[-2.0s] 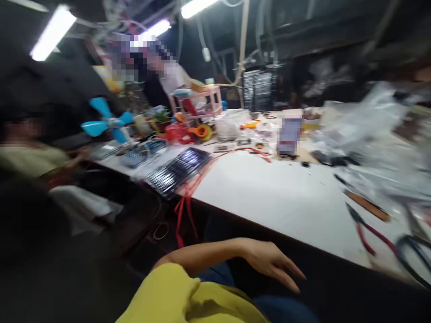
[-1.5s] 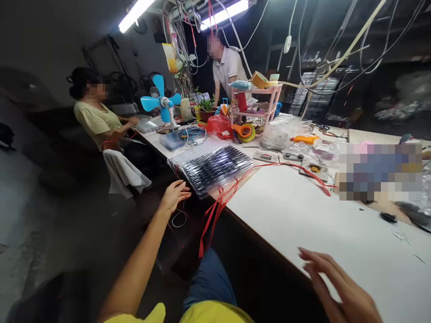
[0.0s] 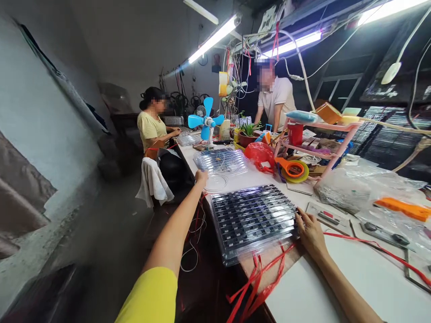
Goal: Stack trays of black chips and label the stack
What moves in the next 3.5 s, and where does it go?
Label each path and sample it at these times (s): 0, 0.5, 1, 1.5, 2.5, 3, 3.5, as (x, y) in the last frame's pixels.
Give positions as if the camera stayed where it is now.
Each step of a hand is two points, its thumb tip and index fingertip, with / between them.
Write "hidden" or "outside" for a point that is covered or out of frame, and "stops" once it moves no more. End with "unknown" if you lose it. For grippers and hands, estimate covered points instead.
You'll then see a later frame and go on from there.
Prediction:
tray of black chips: (255, 218) (254, 217) (256, 237) outside outside outside outside
clear plastic tray lid: (255, 215) (254, 214) (256, 232) outside hidden (256, 194) (266, 218)
right hand: (297, 214)/(296, 207) (296, 217)/(295, 213) (319, 250)/(317, 243) unknown

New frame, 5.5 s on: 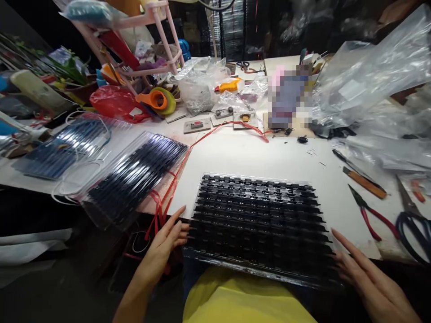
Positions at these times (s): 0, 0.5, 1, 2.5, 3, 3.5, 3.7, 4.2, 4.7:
tray of black chips: (259, 226) (257, 228) (250, 217) (252, 201) (259, 210) (255, 205) (252, 198) (252, 194) (251, 193)
right hand: (348, 256)/(339, 233) (343, 224)/(332, 209) (329, 206)/(316, 189) unknown

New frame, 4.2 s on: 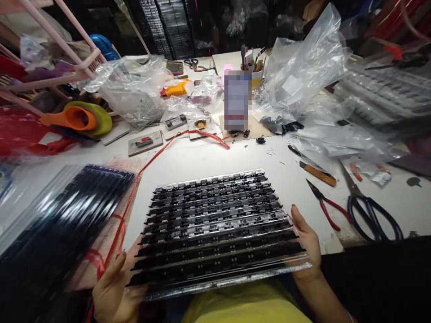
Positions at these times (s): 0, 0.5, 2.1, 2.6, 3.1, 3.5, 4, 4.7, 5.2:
tray of black chips: (214, 230) (214, 226) (215, 222) (233, 197) (211, 217) (216, 211) (220, 216) (223, 215) (217, 210)
left hand: (131, 258)/(138, 224) (143, 253)/(142, 224) (149, 250)/(147, 224) unknown
right hand: (285, 203)/(269, 196) (278, 207)/(266, 205) (295, 205)/(275, 193) (301, 200)/(280, 185) (284, 204)/(275, 194) (284, 208)/(279, 200) (286, 213)/(285, 205) (290, 217)/(283, 204) (285, 208)/(277, 201)

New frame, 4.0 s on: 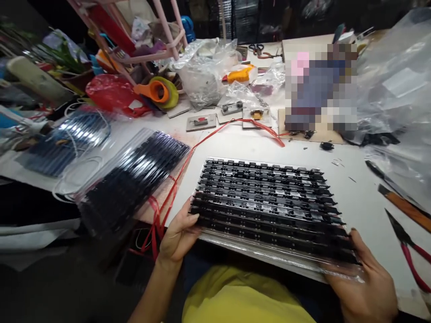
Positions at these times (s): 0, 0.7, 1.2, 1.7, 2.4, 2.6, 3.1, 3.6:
tray of black chips: (266, 208) (269, 209) (264, 201) (264, 199) (269, 202) (269, 203) (271, 204) (267, 199)
left hand: (199, 214)/(198, 188) (198, 213)/(200, 190) (198, 210)/(197, 188) (186, 209)/(186, 191) (196, 210)/(195, 190) (197, 211)/(197, 190) (193, 211)/(197, 194) (194, 207)/(197, 192)
right hand: (345, 234)/(349, 225) (350, 241)/(345, 224) (350, 229)/(342, 217) (364, 237)/(344, 219) (358, 236)/(346, 222) (355, 236)/(345, 221) (358, 244)/(343, 223) (363, 238)/(343, 223)

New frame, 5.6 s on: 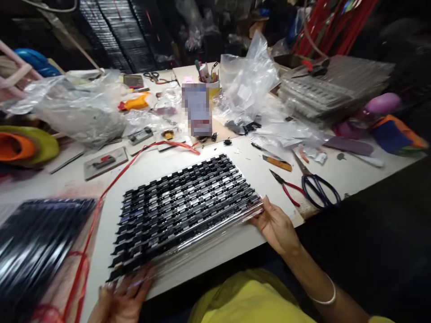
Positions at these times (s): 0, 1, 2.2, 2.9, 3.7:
tray of black chips: (183, 214) (188, 208) (179, 210) (182, 233) (197, 224)
left hand: (101, 280)/(119, 271) (105, 284)/(108, 275) (86, 282)/(91, 273) (155, 303)/(142, 274) (183, 190)/(178, 169)
right hand: (264, 195)/(251, 199) (261, 199)/(251, 205) (264, 203)/(252, 213) (244, 210)/(237, 201) outside

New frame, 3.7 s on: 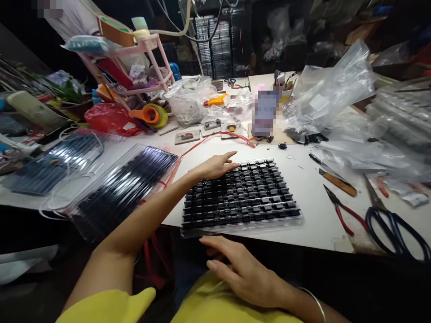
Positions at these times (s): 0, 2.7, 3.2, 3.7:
left hand: (239, 165)/(237, 151) (176, 184)/(173, 170) (169, 187)/(171, 173) (175, 183)/(178, 171)
right hand: (214, 266)/(203, 240) (302, 189)/(293, 179) (298, 189)/(291, 180) (286, 185)/(280, 178)

